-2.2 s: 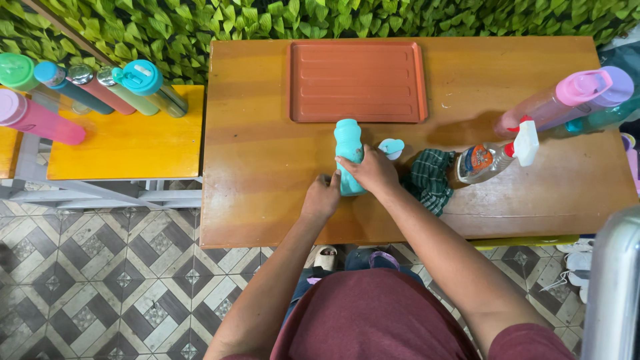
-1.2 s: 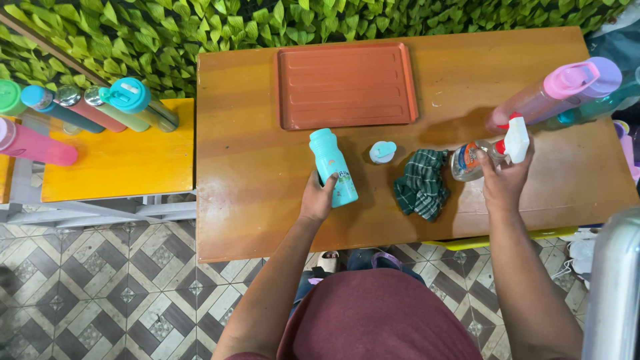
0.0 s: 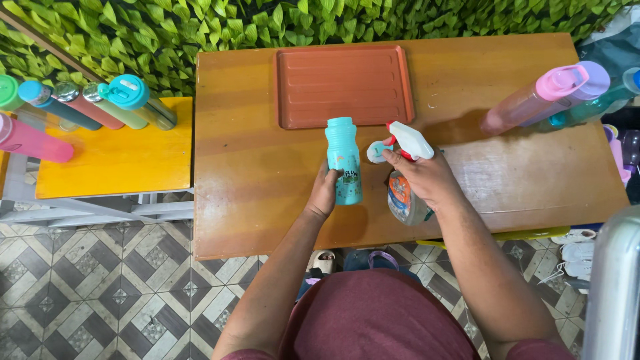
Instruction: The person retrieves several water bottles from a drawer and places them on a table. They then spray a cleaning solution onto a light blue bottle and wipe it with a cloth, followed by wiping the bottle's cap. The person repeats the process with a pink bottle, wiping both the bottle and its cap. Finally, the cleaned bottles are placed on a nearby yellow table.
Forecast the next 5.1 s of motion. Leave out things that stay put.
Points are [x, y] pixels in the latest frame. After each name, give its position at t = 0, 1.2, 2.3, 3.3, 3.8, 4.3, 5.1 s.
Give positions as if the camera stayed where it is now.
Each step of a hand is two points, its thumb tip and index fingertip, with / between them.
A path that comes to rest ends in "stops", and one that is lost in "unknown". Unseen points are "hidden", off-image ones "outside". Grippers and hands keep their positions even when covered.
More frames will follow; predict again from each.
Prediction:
light blue water bottle: [344, 161] [347, 151] [343, 152] [334, 172] [335, 174] [341, 168] [352, 168]
dark green checked cloth: [413, 182] [413, 182] [413, 182] [413, 182] [425, 161] [416, 134] [361, 142]
clear spray bottle with white and red trigger: [408, 185] [478, 159] [484, 170] [481, 177] stops
left hand: [336, 171]/[342, 159] [337, 158]/[350, 157] [334, 160]/[347, 158] [324, 178]/[340, 176] [324, 181]/[342, 179] [331, 176]/[347, 172] [341, 166]/[355, 163]
right hand: [386, 153]/[387, 134] [494, 133]/[512, 116] [495, 160]/[518, 134] [385, 173]/[387, 163] [437, 146]/[429, 151] [443, 120]/[435, 108] [363, 137]/[366, 112]

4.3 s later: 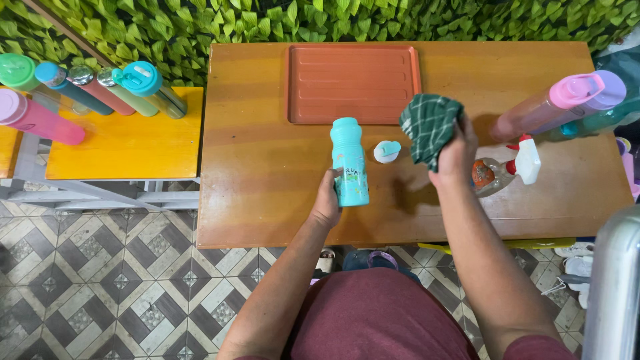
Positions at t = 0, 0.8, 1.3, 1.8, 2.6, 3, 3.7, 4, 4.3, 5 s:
light blue water bottle: [349, 162] [361, 162] [369, 167] [353, 155] [362, 152] [361, 154] [366, 152] [386, 169] [384, 156] [395, 157]
dark green checked cloth: [430, 127] [374, 132] [384, 130] [366, 163] [378, 152] [367, 177] [372, 168] [396, 172] [397, 183] [414, 147]
left hand: [338, 169]/[355, 167] [349, 160]/[363, 157] [362, 165]/[369, 165] [355, 160]/[341, 149] [345, 149]/[360, 150] [354, 153]/[360, 153] [355, 143]/[354, 144] [385, 153]/[373, 153] [373, 142]/[372, 146] [402, 139]/[386, 143]
right hand: [455, 118]/[448, 106] [373, 131]/[378, 106] [390, 127]/[384, 110] [370, 156]/[376, 131] [381, 139]/[381, 116] [380, 158]/[384, 131] [389, 146]/[382, 131] [409, 151]/[400, 139] [407, 165]/[404, 148] [417, 132]/[405, 126]

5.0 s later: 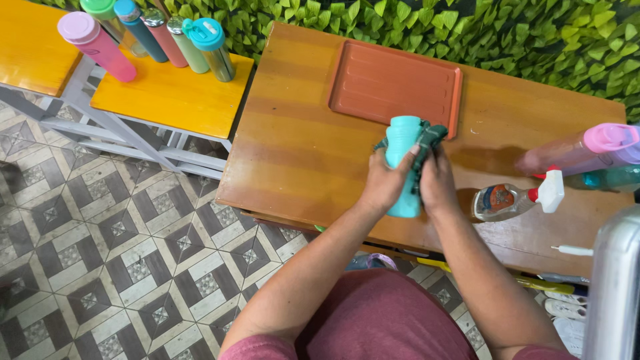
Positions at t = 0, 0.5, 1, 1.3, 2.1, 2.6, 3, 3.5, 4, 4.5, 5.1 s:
light blue water bottle: [403, 165] [400, 167] [398, 169] [415, 193] [404, 159] [419, 181] [416, 191] [412, 188] [388, 172] stops
dark green checked cloth: [427, 147] [421, 164] [414, 188] [437, 159] [407, 209] [449, 163] [447, 153] [425, 160] [411, 165] [410, 160] [412, 172]
left hand: [414, 148]/[397, 151] [395, 146]/[390, 152] [406, 154]/[404, 162] [411, 165]/[415, 165] [417, 163]/[397, 144] [432, 201]/[406, 159] [416, 212]/[399, 175] [417, 205]/[392, 173] [399, 148]/[384, 154] [389, 138]/[383, 148] [390, 140]/[381, 151]
right hand: [429, 147]/[419, 140] [425, 170]/[417, 160] [414, 200]/[417, 182] [439, 166]/[430, 155] [423, 188]/[401, 188] [458, 169]/[450, 158] [444, 150]/[444, 151] [427, 154]/[416, 152] [403, 168]/[407, 163] [406, 170]/[406, 160] [401, 182]/[410, 165]

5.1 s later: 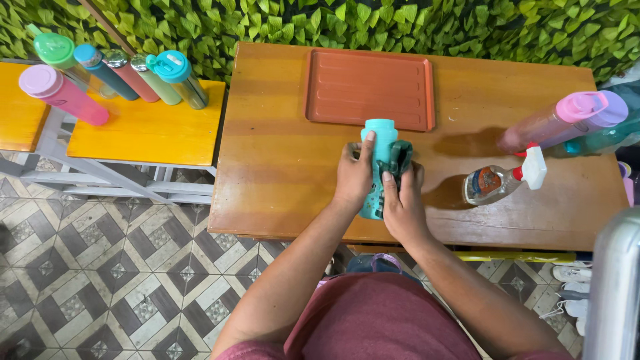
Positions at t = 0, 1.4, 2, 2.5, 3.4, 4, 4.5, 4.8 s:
light blue water bottle: [377, 167] [399, 165] [394, 167] [377, 184] [357, 166] [365, 176] [363, 174] [359, 169]
dark green checked cloth: [397, 164] [379, 221] [394, 208] [371, 150] [438, 137] [428, 175] stops
left hand: [371, 137]/[365, 149] [407, 186]/[384, 148] [401, 183]/[378, 151] [389, 195]/[369, 169] [368, 177]/[342, 159] [363, 154]/[358, 159] [352, 161]/[352, 166] [360, 176]/[342, 163]
right hand: [388, 176]/[394, 157] [388, 178]/[378, 172] [407, 169]/[397, 176] [369, 157]/[379, 160] [428, 147]/[433, 157] [375, 178]/[375, 163] [374, 186]/[362, 188] [364, 183]/[365, 184]

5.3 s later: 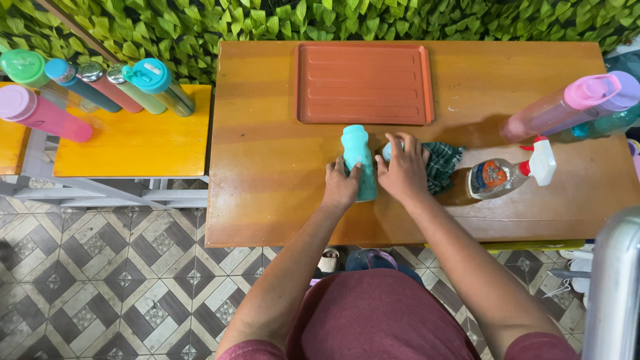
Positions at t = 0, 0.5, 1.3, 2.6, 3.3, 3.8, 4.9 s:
light blue water bottle: [359, 163] [355, 161] [351, 161] [352, 125] stops
white and light blue bottle cap: [390, 151] [399, 131] [411, 139] [420, 149] [381, 165] [360, 167] [378, 177]
dark green checked cloth: [440, 165] [440, 165] [440, 165] [440, 165] [440, 165] [422, 160] [396, 206]
left hand: [360, 166]/[340, 155] [365, 168]/[333, 155] [361, 162]/[326, 150] [352, 140]/[362, 107] [394, 176]/[373, 149] [375, 181]/[362, 156] [384, 199]/[374, 185]
right hand: [377, 163]/[389, 137] [391, 130]/[399, 117] [429, 132]/[403, 127] [440, 141]/[413, 135] [399, 161]/[383, 157] [420, 157]/[420, 147] [388, 186]/[386, 188]

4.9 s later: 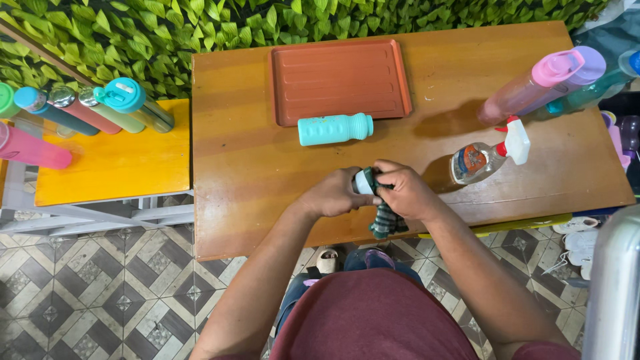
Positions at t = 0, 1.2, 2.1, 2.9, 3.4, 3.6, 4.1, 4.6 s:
light blue water bottle: [335, 129] [335, 129] [335, 129] [335, 129] [332, 138] [328, 146] [274, 150] [318, 144]
white and light blue bottle cap: [362, 182] [372, 184] [357, 191] [383, 157] [392, 157] [394, 158] [417, 136] [424, 126]
dark green checked cloth: [383, 208] [377, 235] [422, 150] [425, 158] stops
left hand: [372, 202]/[361, 188] [390, 201]/[370, 167] [374, 199]/[356, 177] [347, 165]/[321, 136] [328, 157]/[321, 126] [321, 157]/[318, 130] [271, 152]/[276, 150] [305, 169]/[302, 131]
right hand: [374, 189]/[373, 190] [378, 179]/[364, 183] [396, 154]/[406, 147] [401, 151]/[378, 151] [408, 153]/[388, 151] [411, 155]/[390, 152] [433, 136]/[418, 129] [439, 111]/[417, 117]

